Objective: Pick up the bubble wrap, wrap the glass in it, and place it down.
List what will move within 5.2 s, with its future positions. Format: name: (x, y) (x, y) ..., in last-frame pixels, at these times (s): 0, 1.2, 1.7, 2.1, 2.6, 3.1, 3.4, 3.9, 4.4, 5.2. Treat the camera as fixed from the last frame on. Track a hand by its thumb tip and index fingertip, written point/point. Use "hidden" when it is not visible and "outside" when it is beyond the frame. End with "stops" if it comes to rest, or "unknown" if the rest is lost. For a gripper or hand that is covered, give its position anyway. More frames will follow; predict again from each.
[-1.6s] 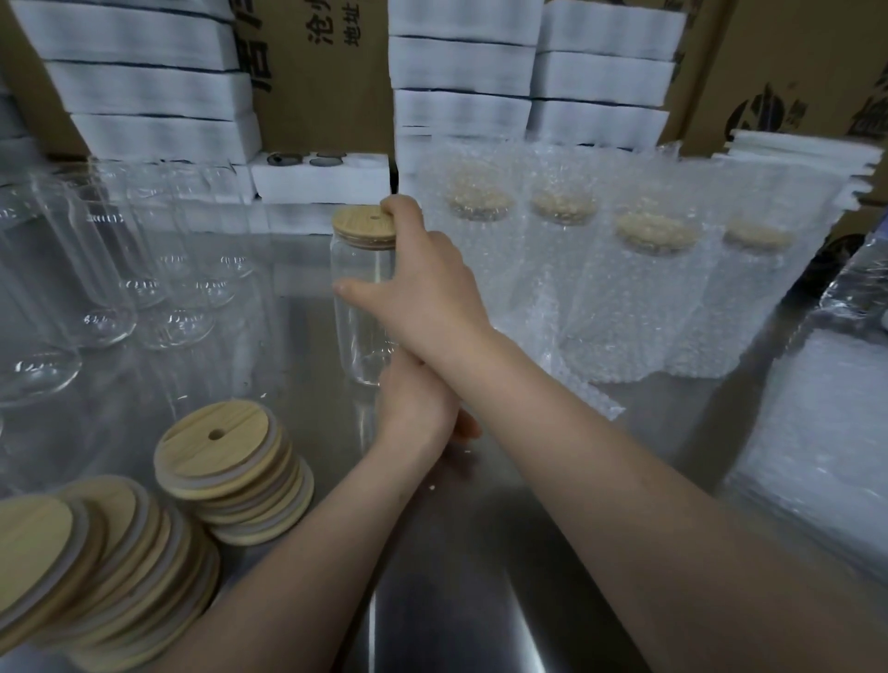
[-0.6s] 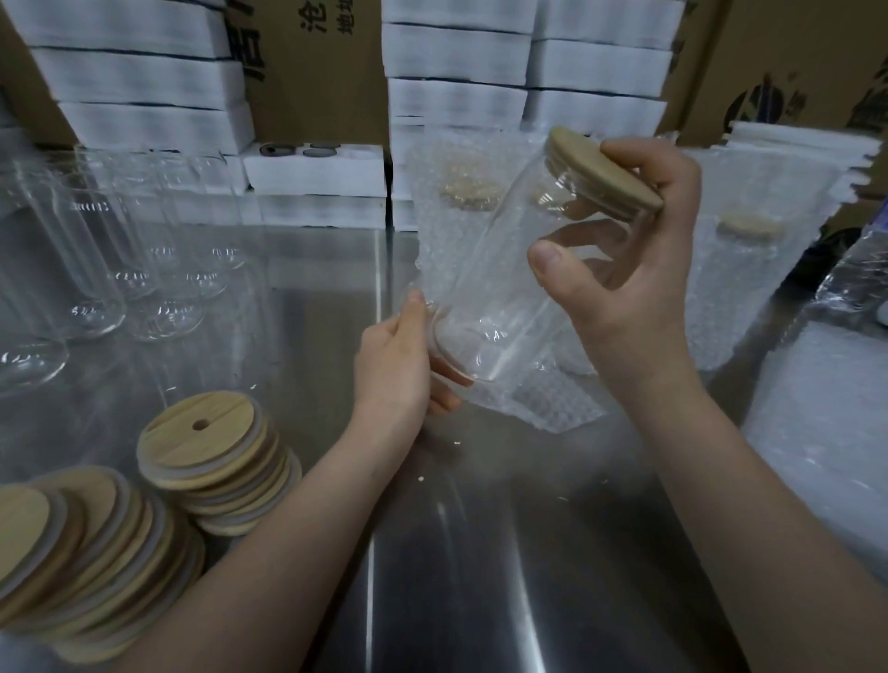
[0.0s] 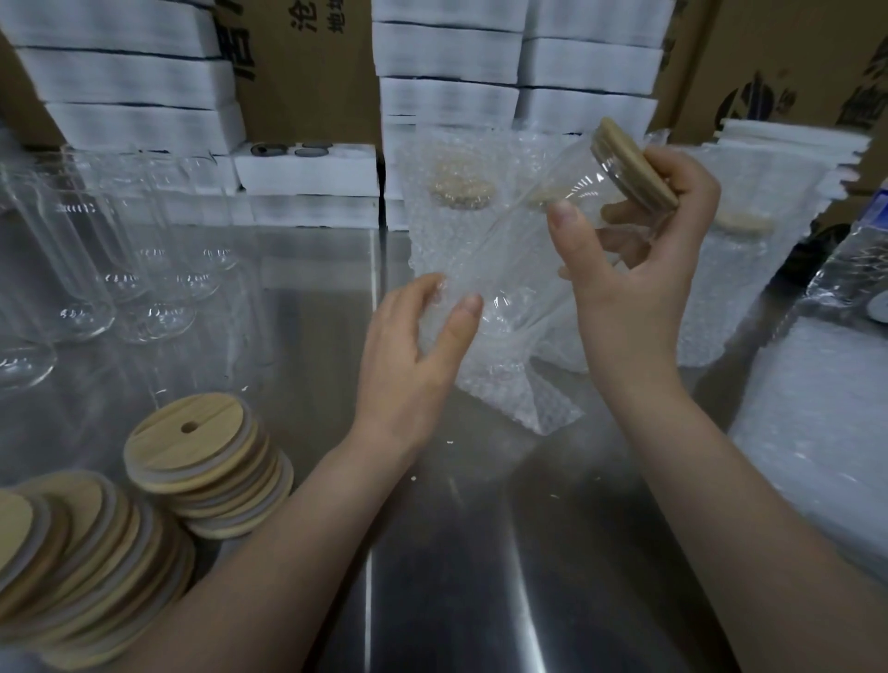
clear glass with wooden lid: (552, 247) (504, 278) (506, 280) (472, 290) (500, 280) (483, 287) (470, 298) (460, 309) (470, 308) (461, 316)
bubble wrap bag: (499, 361) (483, 394) (471, 344) (454, 335) (462, 326) (460, 318) (454, 319) (446, 318) (462, 317) (463, 323)
left hand: (478, 301)/(458, 281) (468, 284)/(443, 282) (515, 357)/(446, 234) (501, 329)/(406, 231) (506, 351)/(464, 285) (513, 331)/(459, 265) (510, 332)/(448, 253) (512, 328)/(435, 245) (512, 334)/(455, 266) (465, 322)/(455, 295)
right hand: (561, 198)/(640, 158) (495, 239)/(554, 190) (497, 240)/(556, 193) (456, 269)/(512, 205) (489, 251)/(565, 189) (463, 266)/(535, 196) (444, 283)/(506, 211) (443, 281)/(476, 222) (481, 258)/(500, 223) (522, 282)/(508, 229)

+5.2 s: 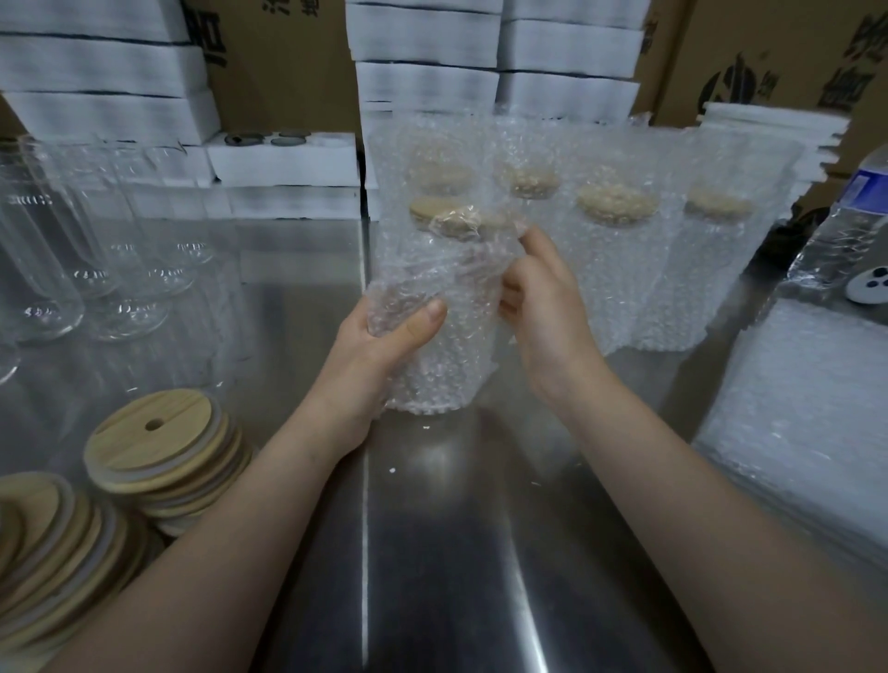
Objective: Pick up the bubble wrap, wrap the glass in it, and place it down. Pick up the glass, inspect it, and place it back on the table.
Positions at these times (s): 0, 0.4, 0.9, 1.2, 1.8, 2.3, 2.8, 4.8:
clear glass with wooden lid: (438, 305) (429, 313) (428, 317) (427, 320) (423, 318) (425, 317) (428, 306) (475, 261)
bubble wrap bag: (440, 312) (429, 303) (428, 305) (425, 306) (424, 303) (428, 310) (428, 300) (483, 256)
left hand: (440, 311)/(432, 284) (414, 263)/(416, 246) (380, 235)/(397, 237) (327, 198)/(349, 221) (378, 231)/(372, 215) (375, 246)/(370, 225) (372, 257)/(379, 223) unknown
right hand: (499, 269)/(484, 215) (495, 239)/(502, 208) (492, 227)/(481, 218) (493, 230)/(491, 219) (497, 234)/(487, 205) (497, 253)/(494, 233) (506, 265)/(480, 239) (210, 414)/(203, 290)

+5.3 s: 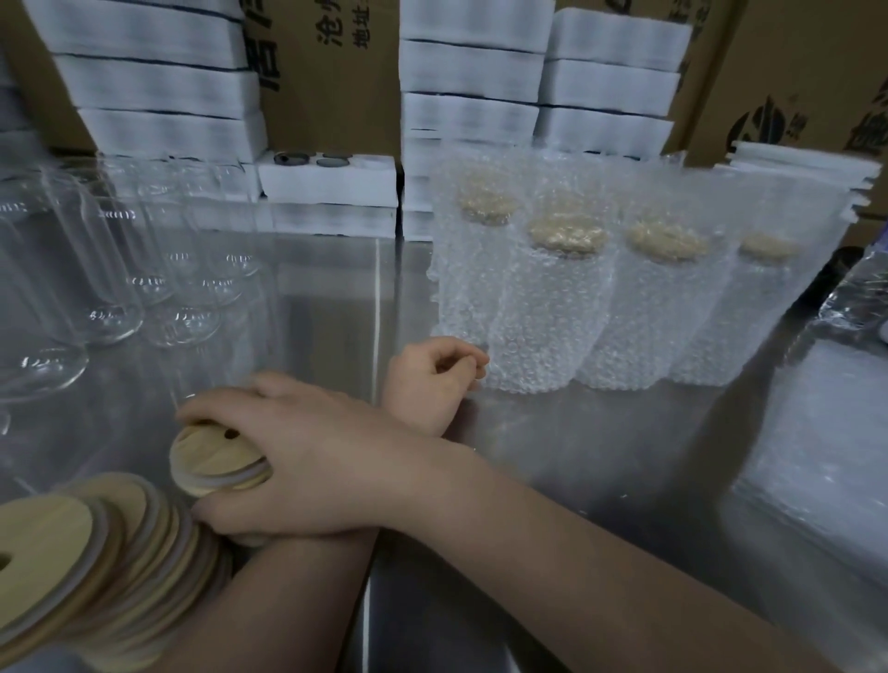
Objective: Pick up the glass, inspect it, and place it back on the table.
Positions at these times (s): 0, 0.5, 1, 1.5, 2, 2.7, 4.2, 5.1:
clear drinking glass: hidden hidden hidden hidden (453, 277) (521, 336) (512, 354) (510, 353)

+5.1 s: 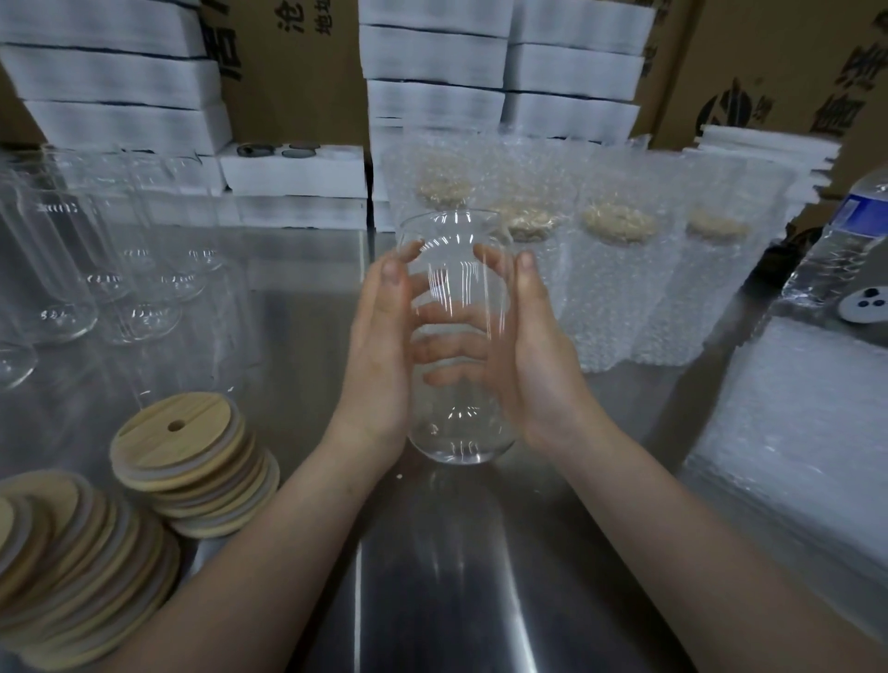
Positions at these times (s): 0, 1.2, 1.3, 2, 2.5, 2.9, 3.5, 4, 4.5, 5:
clear drinking glass: (459, 337) (449, 348) (448, 345) (452, 335) (461, 343) (469, 346) (455, 349) (459, 340) (464, 335) (432, 311)
left hand: (398, 255)/(434, 242) (379, 264)/(463, 273) (371, 260)/(444, 257) (480, 295)/(431, 265) (411, 269)/(451, 271) (385, 265)/(466, 272) (496, 318)/(459, 263) (520, 380)/(473, 270) (522, 381)/(476, 268) (484, 328)/(399, 239)
right hand: (514, 250)/(457, 247) (489, 269)/(424, 285) (498, 261)/(425, 279) (494, 267)/(459, 257) (508, 281)/(479, 285) (539, 238)/(478, 250) (474, 287)/(477, 253) (490, 272)/(508, 273) (515, 273)/(524, 255) (491, 273)/(460, 231)

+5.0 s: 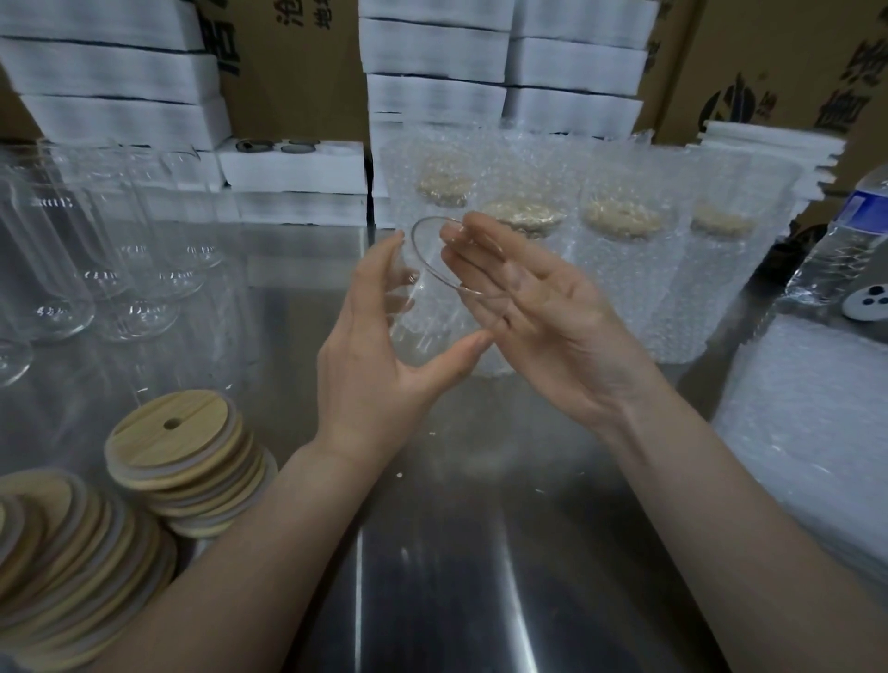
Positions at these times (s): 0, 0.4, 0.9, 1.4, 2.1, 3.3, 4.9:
clear drinking glass: (433, 308) (451, 321) (457, 322) (358, 286) (376, 274) (382, 300) (369, 283)
left hand: (486, 325)/(399, 234) (501, 356)/(434, 235) (517, 368)/(463, 243) (290, 229)/(337, 246) (411, 243)/(393, 258) (334, 268)/(401, 276) (440, 296)/(324, 242)
right hand: (493, 269)/(461, 226) (473, 300)/(490, 244) (524, 245)/(513, 248) (410, 342)/(421, 274) (449, 285)/(447, 229) (364, 369)/(438, 263) unknown

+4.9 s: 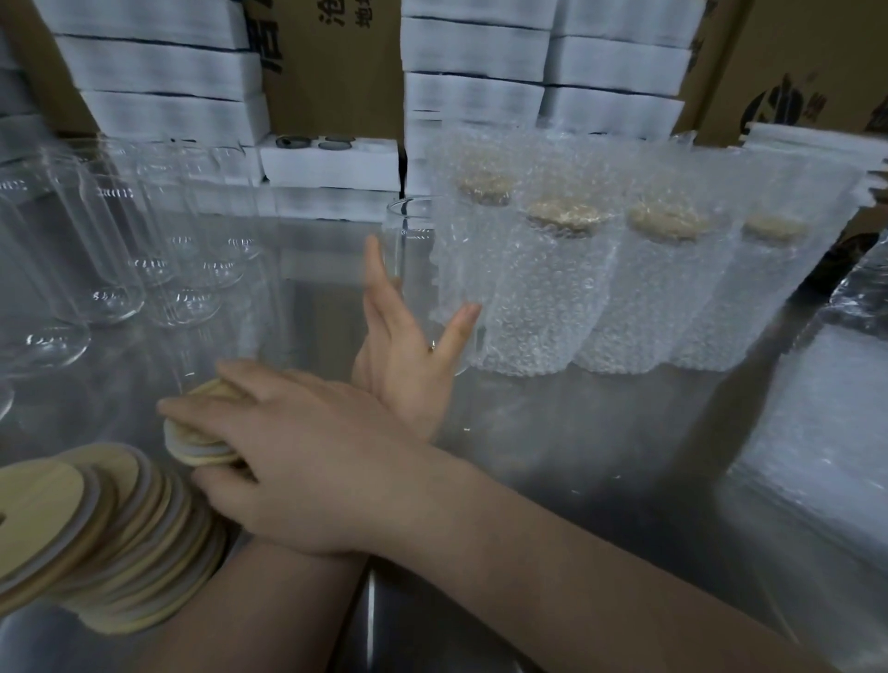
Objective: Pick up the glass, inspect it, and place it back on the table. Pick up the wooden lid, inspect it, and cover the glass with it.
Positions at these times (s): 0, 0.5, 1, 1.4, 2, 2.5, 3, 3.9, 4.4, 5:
clear drinking glass: (420, 278) (405, 277) (390, 277) (391, 289) (391, 289) (391, 289) (391, 289) (390, 283) (385, 281) (444, 265)
round wooden lid with hole: hidden hidden (495, 316) (517, 310) (492, 294) (524, 310) (545, 293) (523, 293) (509, 286) (574, 278)

